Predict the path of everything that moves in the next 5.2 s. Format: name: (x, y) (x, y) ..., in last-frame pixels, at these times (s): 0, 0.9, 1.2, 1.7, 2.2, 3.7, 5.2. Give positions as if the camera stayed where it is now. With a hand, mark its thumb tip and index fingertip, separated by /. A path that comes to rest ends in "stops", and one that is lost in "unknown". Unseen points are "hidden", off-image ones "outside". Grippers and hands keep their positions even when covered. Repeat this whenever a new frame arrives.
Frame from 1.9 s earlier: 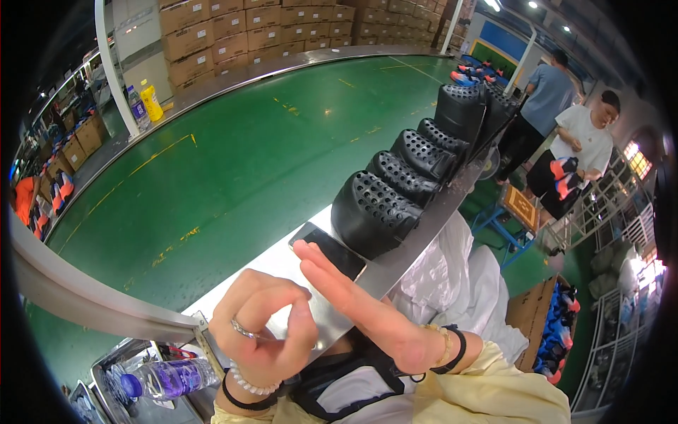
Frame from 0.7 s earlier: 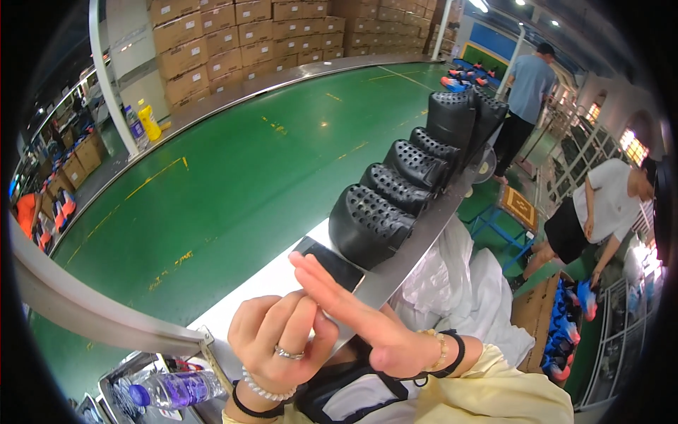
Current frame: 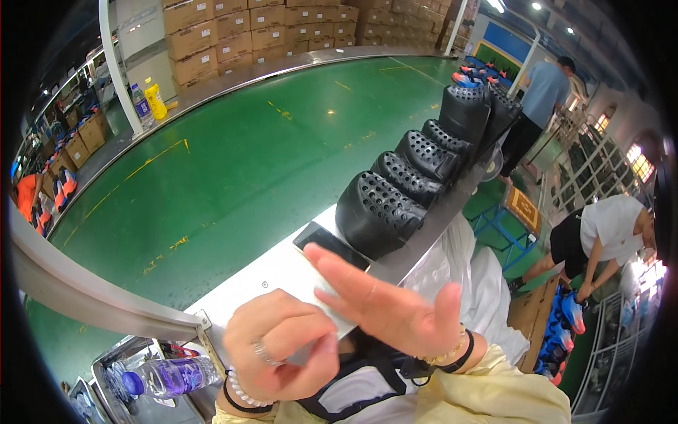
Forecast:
left hand: (326, 330)/(329, 324) (196, 223)/(195, 210) (212, 247)/(214, 245) (307, 289)/(301, 283) (175, 225)/(176, 213) (335, 312)/(332, 298) (342, 316)/(346, 305)
right hand: (484, 275)/(316, 264) (323, 337)/(337, 347) (278, 264)/(271, 253) (417, 268)/(304, 267) (456, 272)/(330, 253) (472, 309)/(321, 282) (377, 402)/(344, 264)

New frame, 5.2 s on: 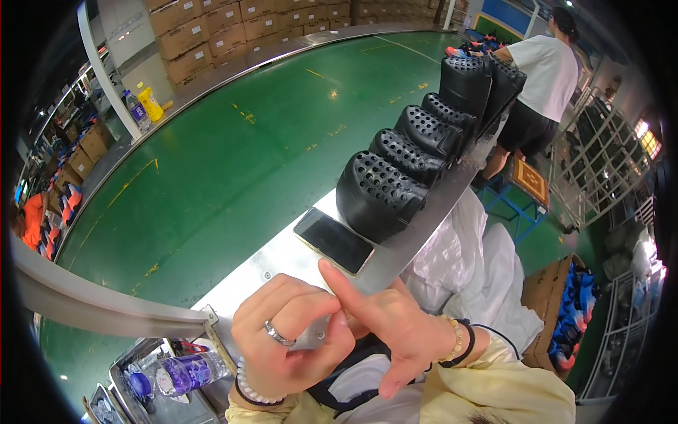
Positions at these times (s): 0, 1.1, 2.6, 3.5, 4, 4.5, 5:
left hand: (334, 311)/(334, 301) (342, 318)/(335, 310) (121, 232)/(118, 222) (360, 287)/(366, 278) (372, 282)/(373, 270) (370, 283)/(375, 275) (365, 297)/(371, 289)
right hand: (369, 403)/(333, 256) (425, 422)/(326, 268) (495, 320)/(316, 275) (390, 266)/(367, 308) (392, 257)/(393, 321) (390, 275)/(360, 290) (412, 295)/(366, 268)

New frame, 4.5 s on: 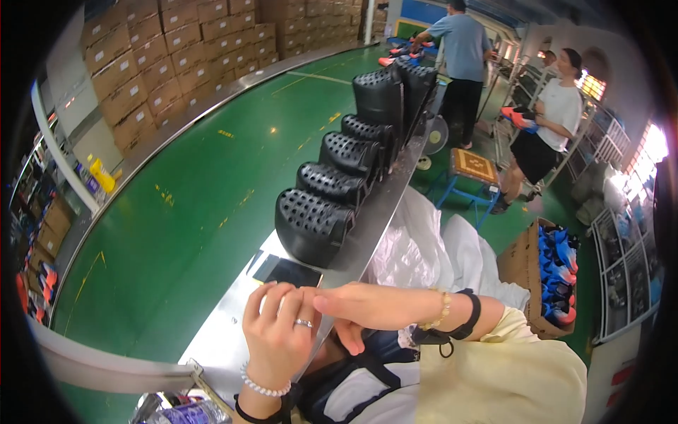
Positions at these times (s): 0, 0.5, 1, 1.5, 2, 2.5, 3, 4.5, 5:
left hand: (310, 306)/(309, 298) (303, 318)/(300, 310) (305, 319)/(300, 308) (275, 312)/(271, 302) (294, 327)/(294, 324) (289, 326)/(293, 317) (279, 325)/(279, 321) (284, 315)/(279, 306) (299, 329)/(294, 315)
right hand: (316, 295)/(305, 314) (328, 308)/(299, 294) (312, 311)/(300, 291) (317, 345)/(290, 287) (328, 380)/(289, 290) (314, 369)/(293, 288) (316, 370)/(291, 295) (317, 354)/(292, 283) (318, 376)/(293, 286)

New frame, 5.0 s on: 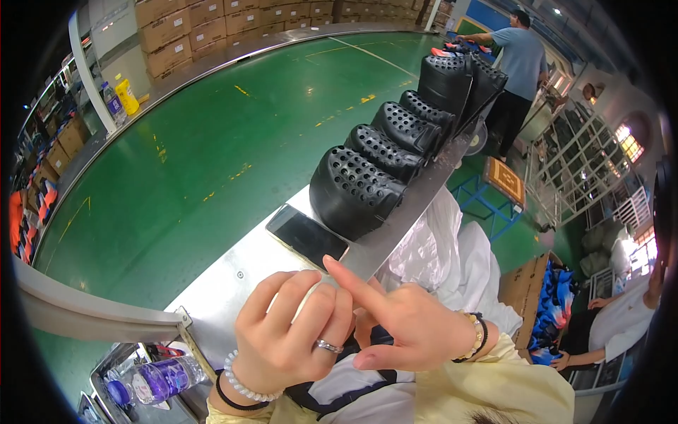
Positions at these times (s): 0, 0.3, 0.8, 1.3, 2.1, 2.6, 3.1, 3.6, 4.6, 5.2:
left hand: (335, 309)/(339, 294) (322, 305)/(333, 301) (326, 307)/(337, 300) (322, 303)/(339, 301) (303, 288)/(303, 279) (316, 303)/(322, 294) (313, 305)/(322, 296) (313, 309)/(315, 287) (311, 309)/(304, 303) (311, 311)/(322, 307)
right hand: (349, 369)/(339, 257) (337, 368)/(332, 258) (357, 379)/(334, 259) (349, 362)/(332, 260) (330, 375)/(325, 262) (343, 365)/(321, 258) (331, 364)/(321, 259) (312, 362)/(322, 259) (387, 397)/(318, 265) (341, 388)/(324, 265)

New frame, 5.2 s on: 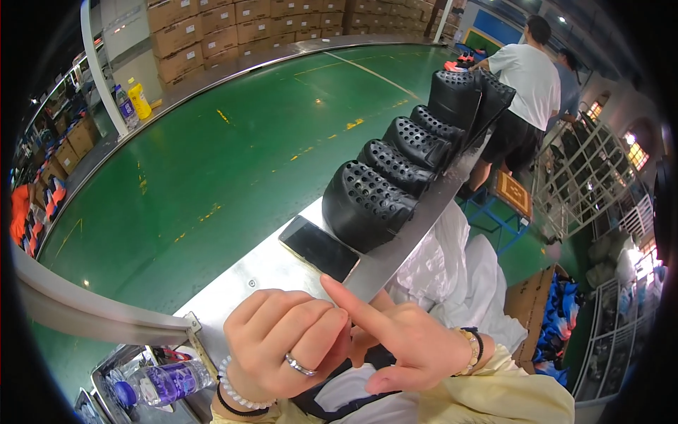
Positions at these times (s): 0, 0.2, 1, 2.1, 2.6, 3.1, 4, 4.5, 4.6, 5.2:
left hand: (326, 320)/(339, 316) (327, 318)/(340, 311) (149, 229)/(149, 222) (358, 320)/(355, 318) (361, 309)/(358, 304) (381, 319)/(366, 313) (369, 316)/(362, 314) (366, 316)/(359, 316) (365, 316)/(359, 315) (364, 313)/(358, 309)
right hand: (355, 393)/(340, 276) (342, 375)/(345, 267) (451, 368)/(323, 281) (365, 308)/(372, 329) (374, 299)/(391, 337) (370, 292)/(375, 330) (373, 289)/(361, 326) (374, 291)/(360, 325) (373, 290)/(359, 324) (371, 292)/(410, 341)

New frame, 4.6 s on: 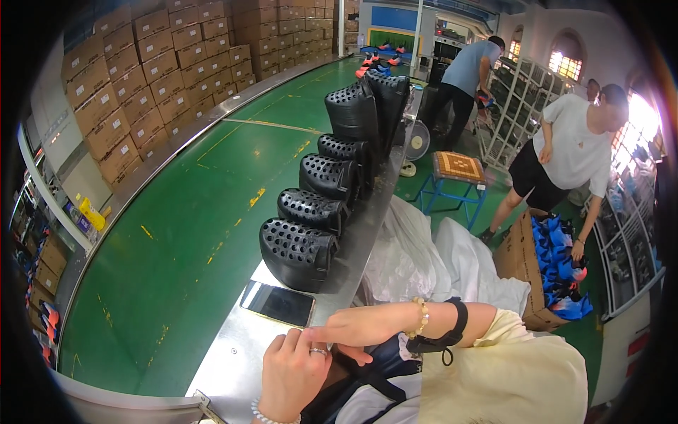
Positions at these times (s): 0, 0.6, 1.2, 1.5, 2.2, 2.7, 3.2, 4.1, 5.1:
left hand: (322, 351)/(315, 352) (319, 349)/(311, 348) (299, 354)/(291, 350) (306, 361)/(301, 358) (305, 357)/(301, 344) (298, 352)/(290, 341) (288, 356)/(282, 349) (285, 356)/(285, 350) (281, 357)/(270, 350)
right hand: (311, 330)/(325, 358) (310, 332)/(369, 361) (332, 358)/(291, 327) (343, 395)/(296, 327) (314, 382)/(299, 319) (300, 390)/(296, 323) (319, 419)/(282, 320) (311, 403)/(283, 317) (299, 415)/(270, 321)

